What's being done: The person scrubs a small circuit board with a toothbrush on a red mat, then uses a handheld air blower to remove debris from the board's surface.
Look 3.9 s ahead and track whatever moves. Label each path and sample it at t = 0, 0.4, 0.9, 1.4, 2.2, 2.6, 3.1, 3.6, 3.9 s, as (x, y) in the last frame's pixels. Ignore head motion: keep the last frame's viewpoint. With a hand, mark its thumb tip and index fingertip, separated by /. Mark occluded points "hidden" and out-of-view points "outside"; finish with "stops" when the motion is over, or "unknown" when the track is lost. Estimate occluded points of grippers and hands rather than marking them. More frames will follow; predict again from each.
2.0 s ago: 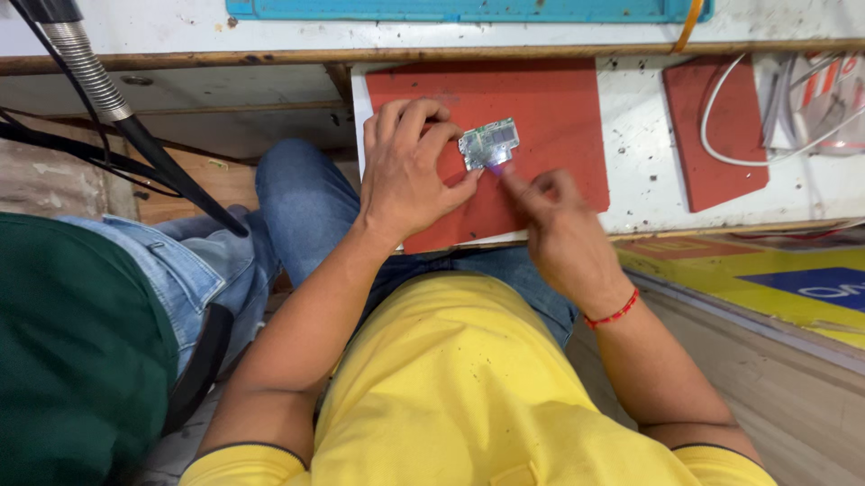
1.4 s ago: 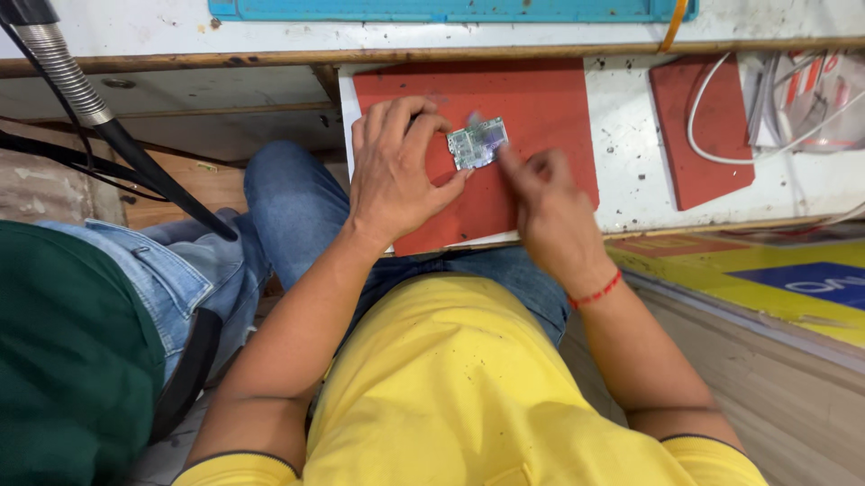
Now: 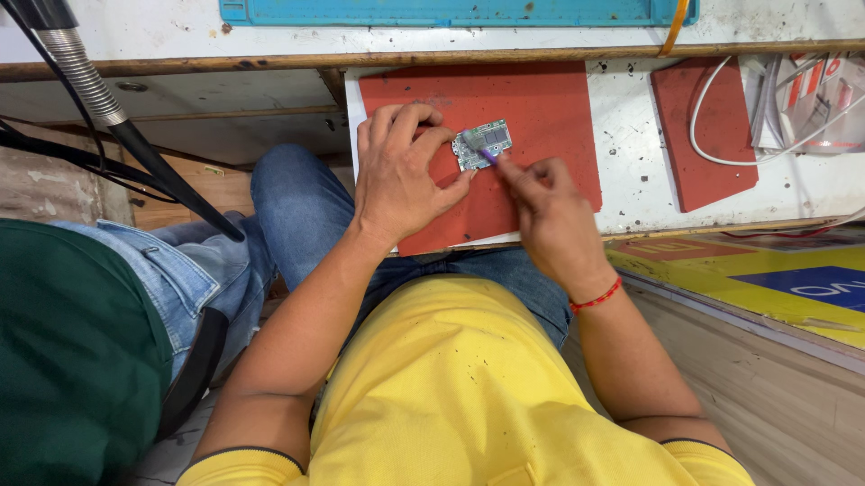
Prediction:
purple toothbrush: (488, 155) (477, 169) (486, 164) (505, 136) (501, 140) (477, 164) (474, 167) (490, 156) (508, 140)
left hand: (468, 178)/(449, 141) (466, 179)/(453, 140) (467, 176)/(453, 139) (468, 175)/(453, 137) (462, 170)/(447, 133) (462, 171)/(451, 135) (464, 175)/(448, 122) (463, 179)/(451, 137) (465, 180)/(452, 138)
right hand: (519, 193)/(499, 158) (517, 210)/(492, 171) (529, 212)/(494, 169) (536, 189)/(511, 144) (534, 192)/(507, 151) (517, 203)/(489, 161) (519, 206)/(484, 165) (528, 206)/(497, 161) (531, 197)/(508, 153)

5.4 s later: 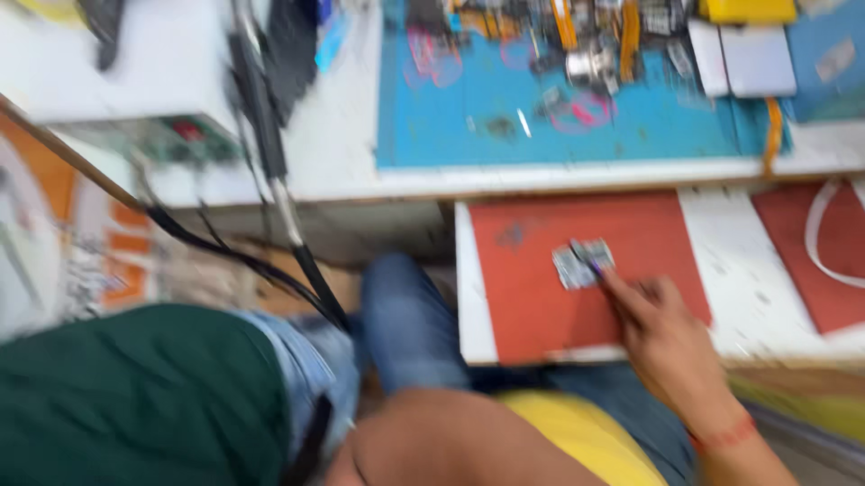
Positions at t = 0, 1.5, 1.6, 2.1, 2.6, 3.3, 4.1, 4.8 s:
purple toothbrush: (593, 265) (555, 241) (588, 214) (592, 216) (593, 219) (596, 218) (559, 236) (550, 244)
small green circuit board: (582, 265) (573, 223) (568, 225) (582, 225) (571, 229) (567, 237) (563, 216) (558, 222)
left hand: outside (555, 251)/(546, 206) (556, 250)/(545, 206) (555, 248)/(543, 214) (557, 255)/(546, 214) (559, 262)/(537, 225) (548, 249)/(529, 207) (548, 251)/(526, 219)
right hand: (607, 286)/(593, 247) (610, 274)/(583, 232) (617, 274)/(589, 230) (616, 273)/(588, 231) (621, 273)/(594, 235) (615, 270)/(593, 233) (608, 277)/(582, 233) (603, 273)/(573, 231)

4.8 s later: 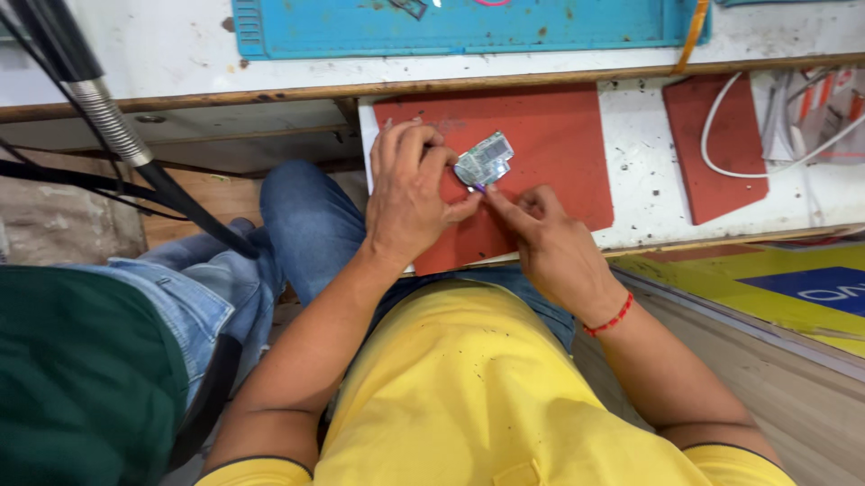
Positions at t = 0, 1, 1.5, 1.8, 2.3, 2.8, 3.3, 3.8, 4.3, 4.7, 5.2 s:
purple toothbrush: (478, 186) (504, 158) (481, 165) (506, 156) (499, 153) (494, 167) (483, 169) (493, 169) (495, 174) (490, 185) (475, 197)

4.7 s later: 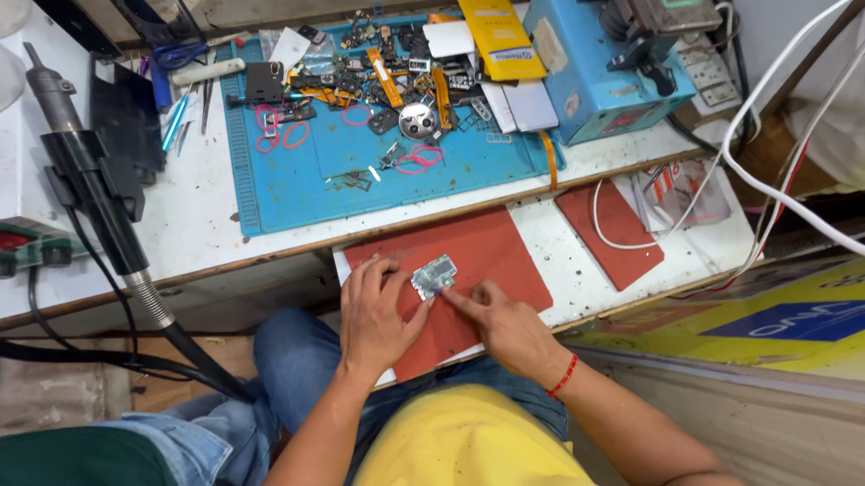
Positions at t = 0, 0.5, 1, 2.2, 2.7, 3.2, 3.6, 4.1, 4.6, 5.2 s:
purple toothbrush: (438, 288) (427, 299) (428, 300) (439, 290) (431, 289) (428, 278) (440, 264) (445, 267) (438, 272) (434, 278)
right hand: (483, 312)/(451, 277) (474, 316)/(445, 280) (474, 312)/(443, 281) (477, 303)/(442, 275) (479, 301)/(445, 273) (469, 294)/(442, 268) (478, 299)/(446, 268) stops

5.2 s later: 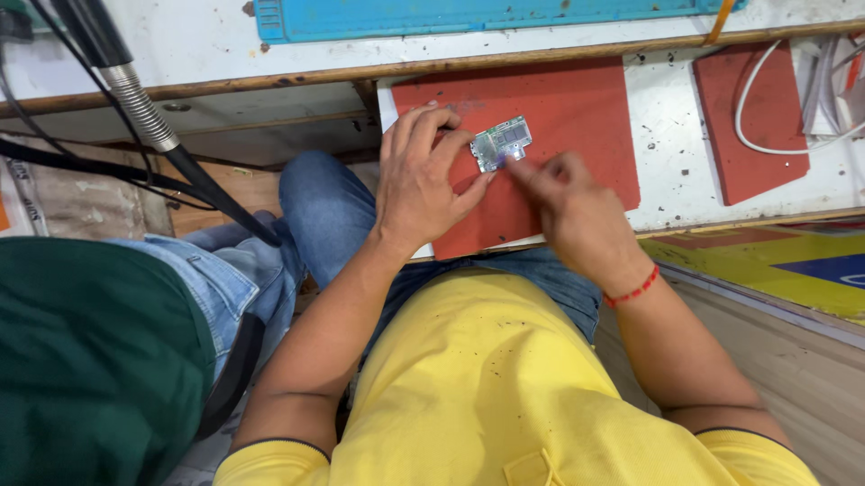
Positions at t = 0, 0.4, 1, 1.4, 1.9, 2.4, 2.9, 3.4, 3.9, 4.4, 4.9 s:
purple toothbrush: (501, 158) (502, 169) (524, 131) (495, 168) (498, 172) (498, 152) (527, 137) (525, 129) (505, 148) (515, 145) (527, 135)
right hand: (549, 196)/(515, 154) (549, 201)/(514, 160) (556, 190)/(524, 152) (547, 194)/(517, 154) (551, 210)/(512, 162) (538, 206)/(507, 163) (545, 200)/(518, 156) (550, 190)/(526, 145) stops

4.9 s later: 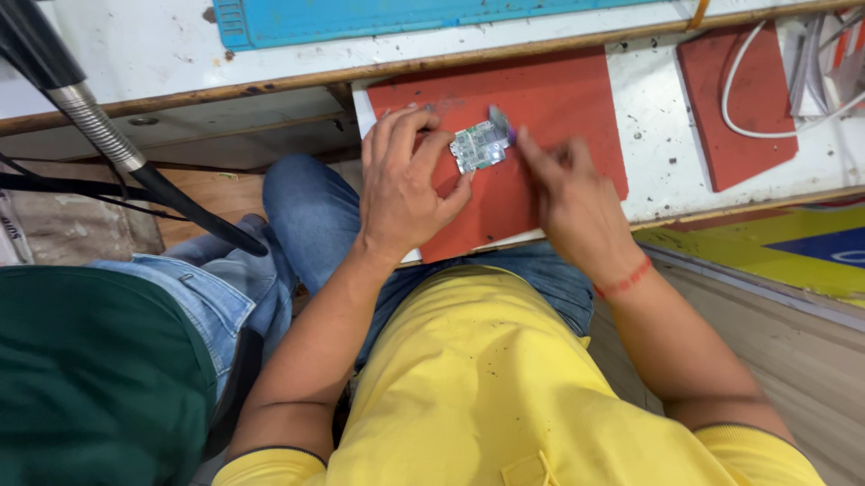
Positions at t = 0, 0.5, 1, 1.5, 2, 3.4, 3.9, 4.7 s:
purple toothbrush: (510, 135) (508, 136) (498, 143) (480, 144) (486, 141) (513, 143) (499, 138) (493, 143)
right hand: (540, 192)/(509, 145) (538, 191)/(509, 151) (536, 201)/(498, 160) (524, 199)/(488, 160) (528, 196)/(493, 151) (542, 194)/(511, 150) (534, 195)/(499, 155) (536, 195)/(499, 153)

